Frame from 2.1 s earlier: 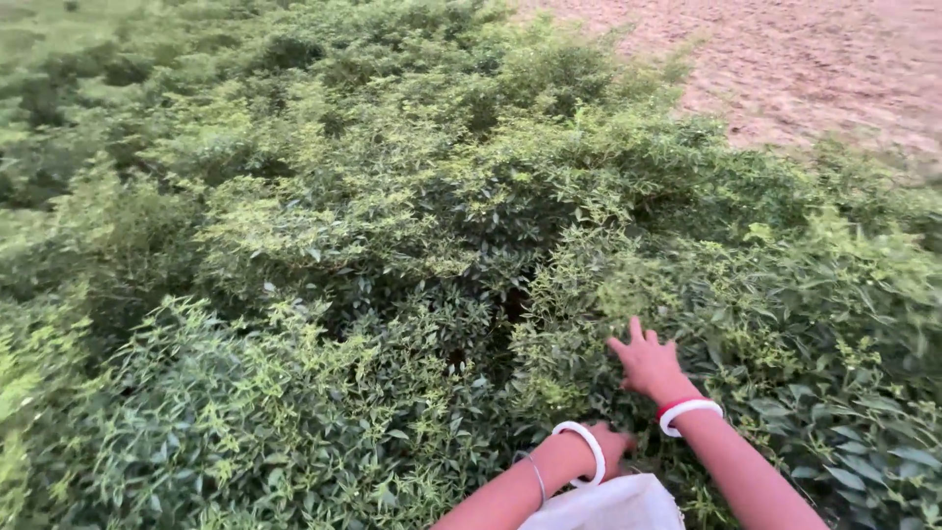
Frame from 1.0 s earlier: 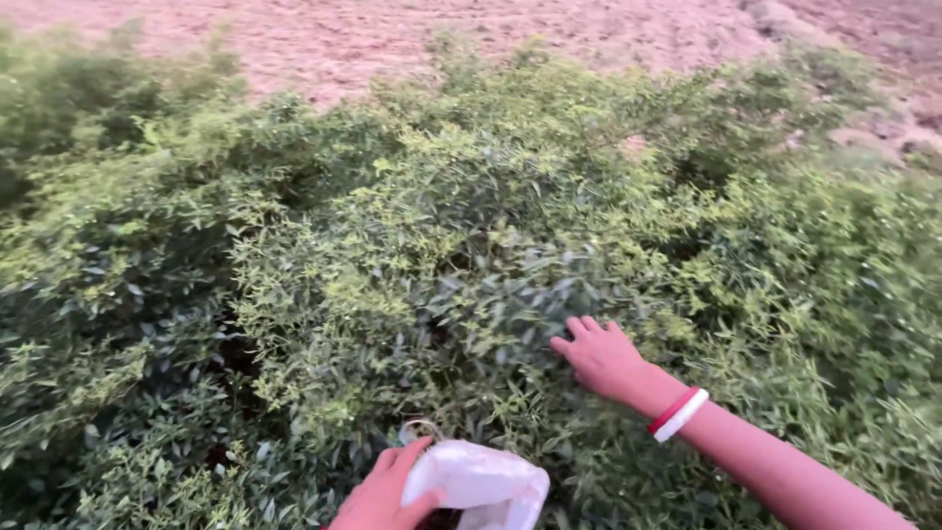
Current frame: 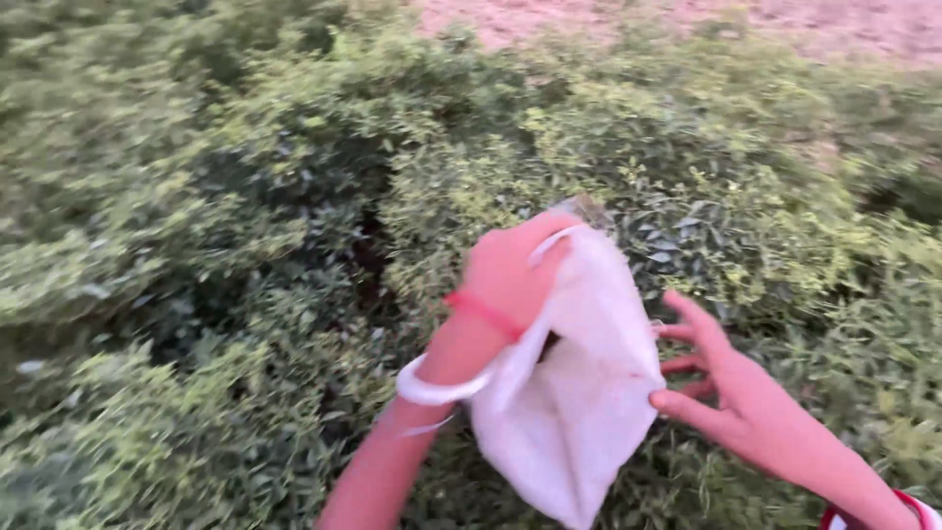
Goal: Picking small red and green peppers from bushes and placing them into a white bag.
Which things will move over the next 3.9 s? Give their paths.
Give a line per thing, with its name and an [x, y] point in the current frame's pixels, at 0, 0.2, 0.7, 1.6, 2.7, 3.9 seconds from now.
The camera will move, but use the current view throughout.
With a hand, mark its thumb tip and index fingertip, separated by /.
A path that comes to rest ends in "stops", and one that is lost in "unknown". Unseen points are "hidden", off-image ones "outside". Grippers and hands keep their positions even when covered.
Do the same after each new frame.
white woven bag: [571, 375] [602, 335] [621, 393] [792, 201] outside outside
left hand: [567, 239]/[572, 227] [616, 183]/[620, 168] [498, 478]/[494, 369] [574, 437]/[586, 412] [630, 339]/[626, 333] [877, 139]/[909, 89]
right hand: [655, 402]/[662, 303] [683, 355]/[695, 270] [682, 302]/[661, 284] outside outside outside

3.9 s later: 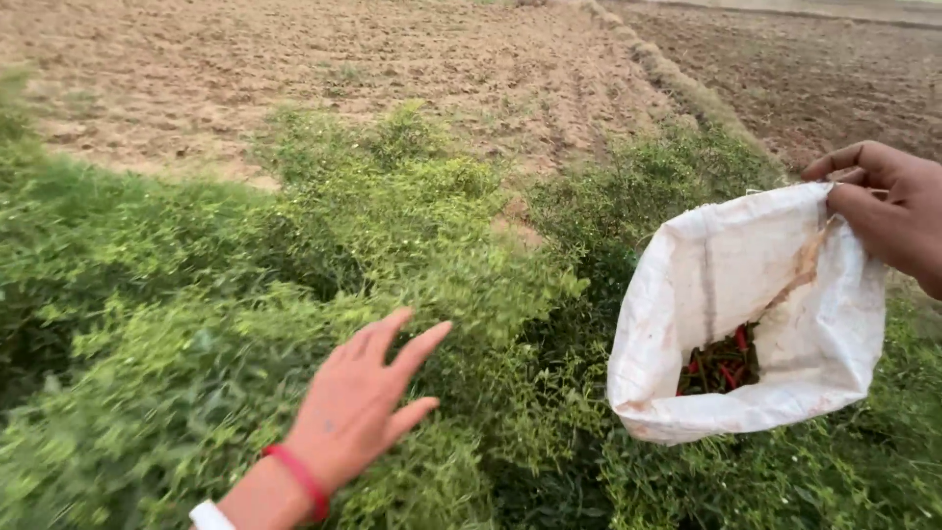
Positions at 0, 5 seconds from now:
white woven bag: [748, 317] [354, 212]
right hand: [837, 196]/[819, 176] [327, 192]/[321, 202]

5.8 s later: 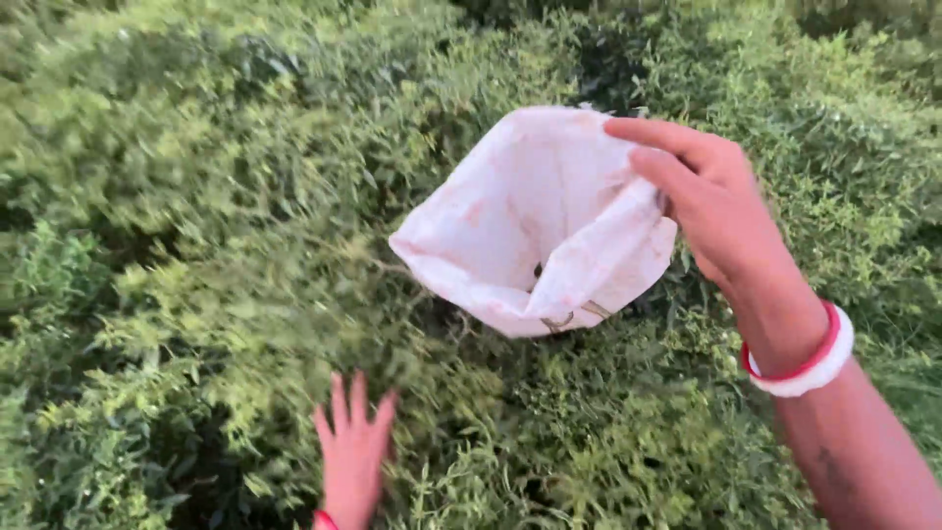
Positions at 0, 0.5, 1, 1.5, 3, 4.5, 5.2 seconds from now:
white woven bag: [537, 224] [414, 84] [532, 202] [525, 221] [461, 289] [467, 287] [469, 290]
left hand: [368, 442]/[389, 385] [396, 454]/[399, 404] [486, 356]/[474, 336] [491, 273]/[473, 248] [400, 336]/[385, 308] [420, 367]/[401, 341] [415, 365]/[399, 339]
right hand: [635, 157]/[610, 133] [547, 46]/[524, 6] [587, 211]/[577, 189] [593, 264]/[574, 247] [573, 361]/[555, 362] [495, 183]/[478, 137] [477, 75]/[467, 45]

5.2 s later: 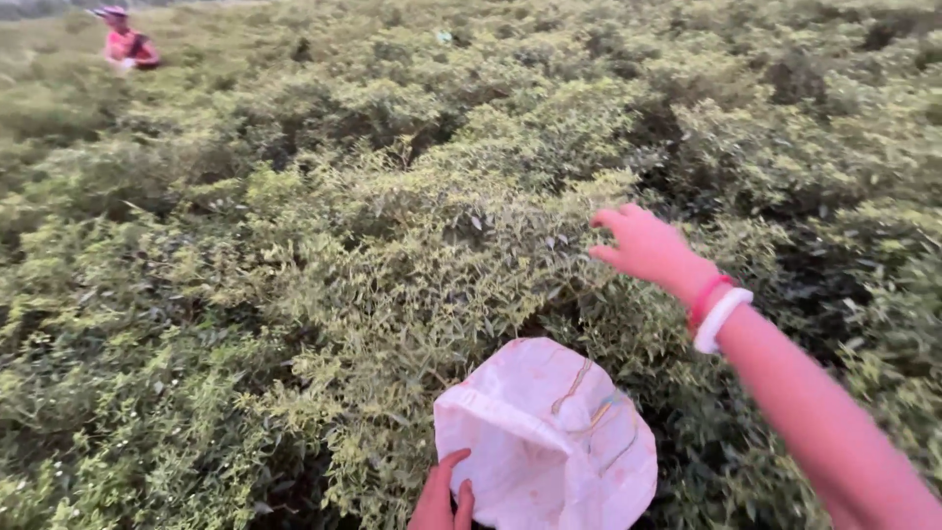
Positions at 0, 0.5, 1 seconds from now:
white woven bag: [545, 439] [542, 443] [538, 463]
right hand: [597, 254]/[597, 230] [569, 291]/[558, 282] [456, 362]/[430, 324]

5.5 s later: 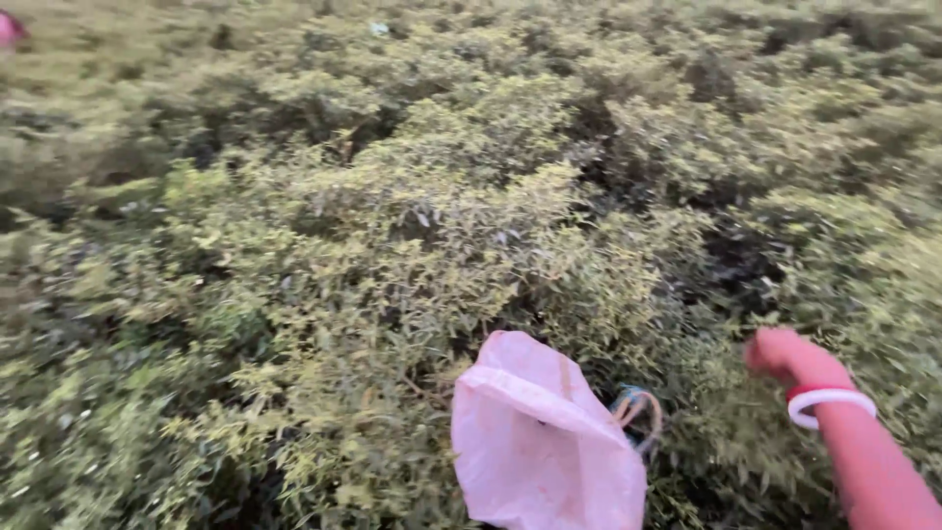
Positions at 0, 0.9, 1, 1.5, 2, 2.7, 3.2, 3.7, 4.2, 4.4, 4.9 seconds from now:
white woven bag: [548, 439] [539, 417] [540, 413] [535, 406] [554, 419] [535, 436] [531, 441] [523, 437] [526, 428] stops
right hand: [754, 363]/[754, 358] [572, 260]/[556, 253] [569, 238]/[558, 237] [473, 324]/[443, 296] [458, 287]/[451, 287] [425, 305]/[414, 296] [517, 288]/[512, 252] [558, 275]/[545, 263] [593, 319]/[602, 277] [600, 336]/[604, 312] [582, 235]/[577, 226]

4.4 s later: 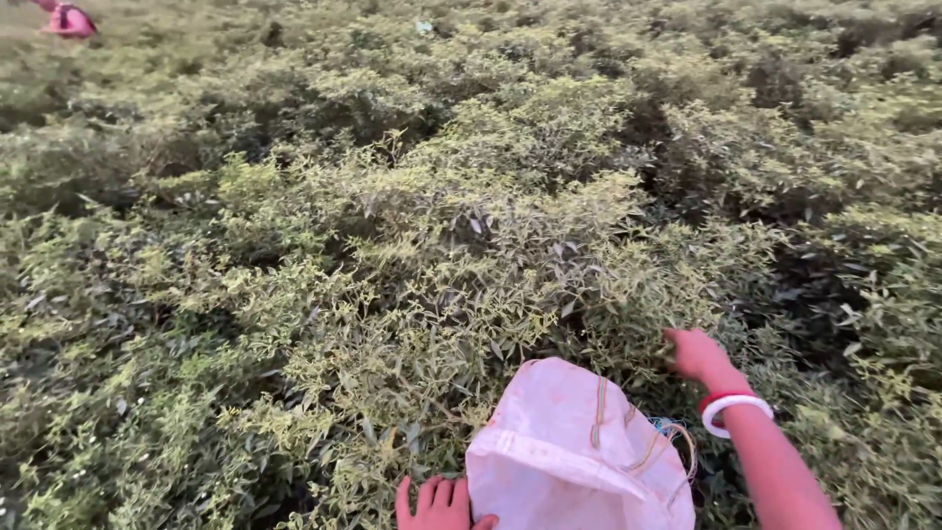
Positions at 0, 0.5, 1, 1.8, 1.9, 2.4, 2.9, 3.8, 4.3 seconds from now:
left hand: [492, 520]/[457, 478] [495, 520]/[464, 479] [494, 522]/[462, 481] [500, 522]/[469, 479] [499, 523]/[468, 480] [489, 467]/[463, 402] [428, 490]/[429, 445] [422, 501]/[422, 473] [435, 480]/[433, 465]
right hand: [662, 360]/[667, 334] [657, 253]/[651, 243] [626, 295]/[611, 265] [680, 357]/[677, 332] [694, 330]/[685, 321] [648, 326]/[651, 281] [672, 352]/[656, 330] [575, 305]/[562, 300] [515, 326]/[494, 280]

